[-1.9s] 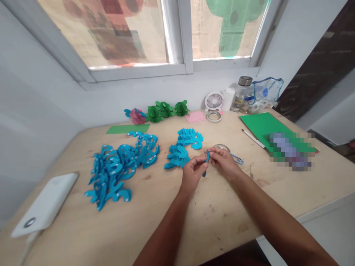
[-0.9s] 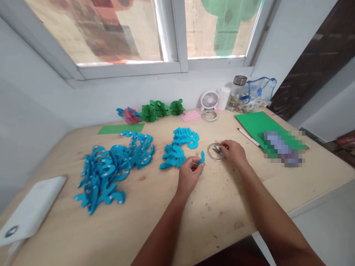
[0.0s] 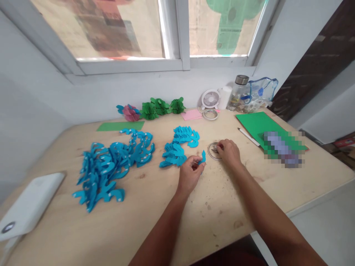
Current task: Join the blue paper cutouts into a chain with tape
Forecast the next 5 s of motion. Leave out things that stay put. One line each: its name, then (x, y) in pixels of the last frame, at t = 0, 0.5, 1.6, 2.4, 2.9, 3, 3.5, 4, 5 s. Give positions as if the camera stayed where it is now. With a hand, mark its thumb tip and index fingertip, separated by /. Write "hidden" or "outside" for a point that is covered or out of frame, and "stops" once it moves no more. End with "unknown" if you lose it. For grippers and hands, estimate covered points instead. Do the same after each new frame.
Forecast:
curved blue paper cutout: (202, 159) (203, 159) (202, 159) (201, 159) (200, 166) stops
left hand: (204, 164)/(203, 161) (204, 163)/(203, 161) (204, 164)/(203, 161) (203, 164)/(202, 156) (200, 160)/(200, 158) stops
right hand: (218, 146)/(217, 149) (218, 146)/(217, 148) (220, 142)/(220, 144) (205, 153)/(206, 142) (201, 159)/(199, 148) (201, 160)/(199, 149) (202, 155)/(201, 150) (201, 158)/(202, 160) (202, 159)/(202, 161)

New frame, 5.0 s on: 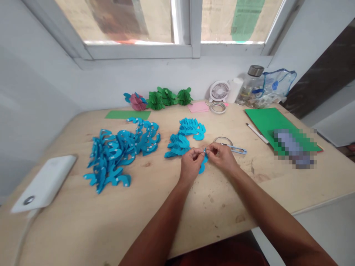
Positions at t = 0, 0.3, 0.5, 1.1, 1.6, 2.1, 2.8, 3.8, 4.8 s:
curved blue paper cutout: (204, 161) (204, 162) (203, 162) (204, 162) (206, 159) (206, 159) (206, 159) (205, 158) (207, 154)
right hand: (208, 153)/(207, 155) (208, 153)/(206, 155) (208, 152)/(206, 155) (205, 153)/(207, 154) (222, 140)/(217, 144) (225, 144)/(221, 144) (225, 147)/(221, 145) (225, 142)/(224, 143) (208, 150)/(210, 151)

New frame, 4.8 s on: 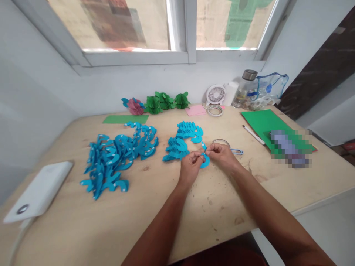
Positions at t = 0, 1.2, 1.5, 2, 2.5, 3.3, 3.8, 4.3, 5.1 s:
left hand: (204, 157)/(204, 159) (203, 156)/(203, 153) (203, 157)/(200, 150) (202, 157)/(198, 150) stops

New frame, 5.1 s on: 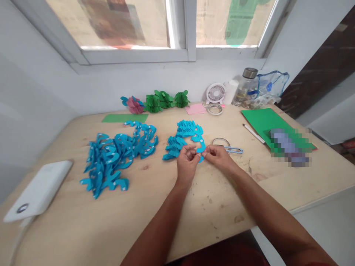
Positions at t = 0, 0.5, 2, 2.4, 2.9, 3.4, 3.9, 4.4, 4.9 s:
curved blue paper cutout: (201, 151) (206, 147) (203, 152) (202, 166) stops
small blue-handled thread snips: (231, 150) (231, 150) (235, 134) (238, 134) (242, 134) (239, 134) (238, 137) (249, 140) (240, 139)
left hand: (201, 154)/(196, 147) (204, 156)/(203, 153) (199, 157)/(202, 156) (220, 162)/(224, 160) (224, 158)/(229, 157) (218, 151)/(220, 148) (219, 151)/(220, 148) (221, 152)/(223, 144) (217, 150)/(218, 141)
right hand: (203, 155)/(205, 158) (206, 151)/(212, 156) (233, 135)/(233, 136) (234, 132)/(232, 134) (237, 130)/(234, 132) (230, 134)/(225, 134) (226, 140)/(226, 141) (229, 143)/(230, 142) (235, 133)/(226, 140)

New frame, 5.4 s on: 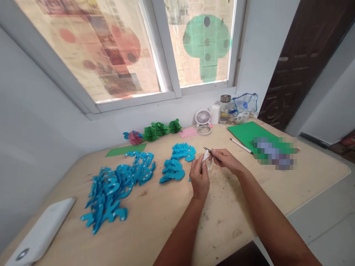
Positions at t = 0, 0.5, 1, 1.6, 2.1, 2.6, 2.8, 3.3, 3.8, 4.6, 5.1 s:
thin white tape roll: (207, 160) (206, 161) (204, 162) (204, 161) (202, 161) (201, 162) stops
left hand: (204, 164)/(205, 155) (205, 163)/(205, 155) (202, 163)/(200, 154) (204, 164)/(204, 154) (199, 162)/(197, 153) (199, 162)/(197, 153) (199, 162)/(197, 153) (199, 162)/(198, 154) (200, 162)/(198, 155) (202, 163)/(203, 156) (202, 162)/(203, 156)
right hand: (212, 150)/(210, 160) (211, 152)/(211, 161) (208, 154)/(209, 160) (207, 155)/(208, 161) (206, 156)/(211, 162) (205, 157)/(210, 165) (205, 157)/(210, 164) (206, 156)/(211, 164) (204, 158)/(210, 163) stops

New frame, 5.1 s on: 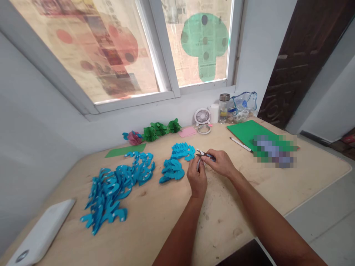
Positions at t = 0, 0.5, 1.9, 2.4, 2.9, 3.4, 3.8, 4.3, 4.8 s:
small blue-handled thread snips: (206, 154) (206, 154) (207, 153) (206, 156) (206, 156) (205, 156) (205, 157) (206, 155) (211, 149)
left hand: (201, 162)/(202, 155) (202, 162)/(202, 155) (198, 161)/(195, 153) (198, 161)/(195, 153) (199, 161)/(196, 155) (198, 160)/(195, 155) (198, 160)/(196, 155) (198, 160)/(196, 155) (208, 157)/(206, 153)
right hand: (202, 159)/(208, 162) (203, 158)/(208, 162) (203, 157)/(208, 161) (202, 159)/(206, 163) (202, 160)/(207, 164) (201, 159)/(206, 164) (202, 159)/(206, 164) (202, 157)/(208, 161) (208, 151)/(211, 152)

